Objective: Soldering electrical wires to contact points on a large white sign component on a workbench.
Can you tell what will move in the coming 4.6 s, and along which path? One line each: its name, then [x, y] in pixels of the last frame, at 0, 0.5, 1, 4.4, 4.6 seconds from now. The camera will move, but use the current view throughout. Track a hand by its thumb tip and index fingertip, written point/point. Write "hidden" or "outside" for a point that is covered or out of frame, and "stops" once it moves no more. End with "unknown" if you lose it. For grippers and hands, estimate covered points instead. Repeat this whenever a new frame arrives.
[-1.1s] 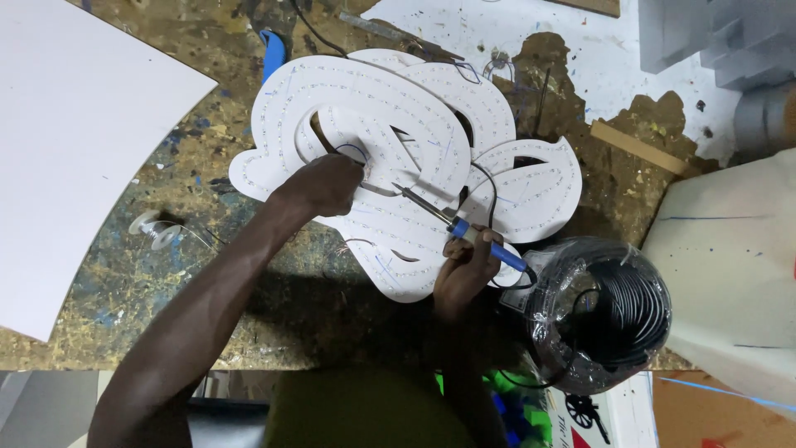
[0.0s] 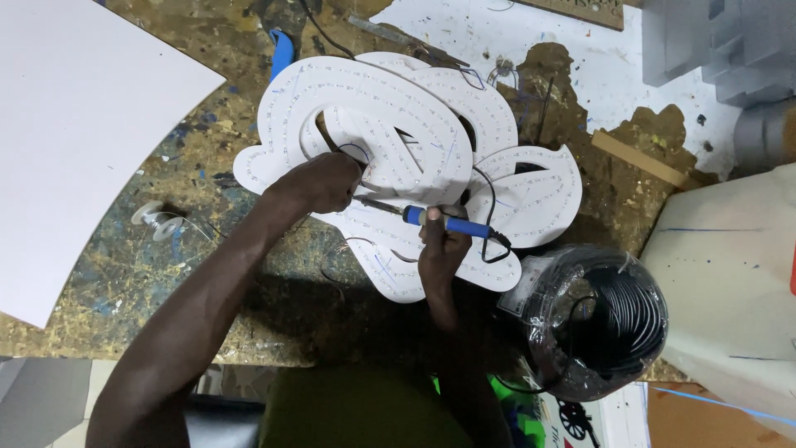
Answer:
left hand: [342, 197]/[342, 199] [342, 198]/[343, 200] [345, 194]/[342, 197] outside outside
right hand: [437, 208]/[431, 213] [449, 210]/[443, 215] [456, 212]/[446, 218] unknown

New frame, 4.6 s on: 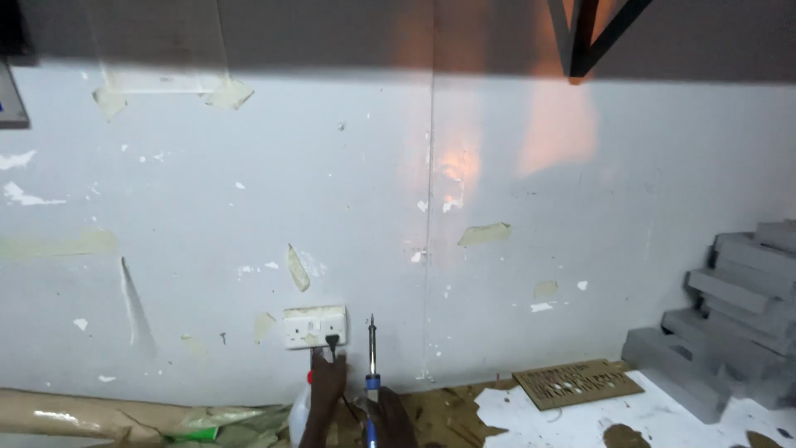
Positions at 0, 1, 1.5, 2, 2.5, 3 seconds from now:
black power plug with cord: [332, 340] outside stops
left hand: [341, 355]/[323, 345] outside outside outside outside outside

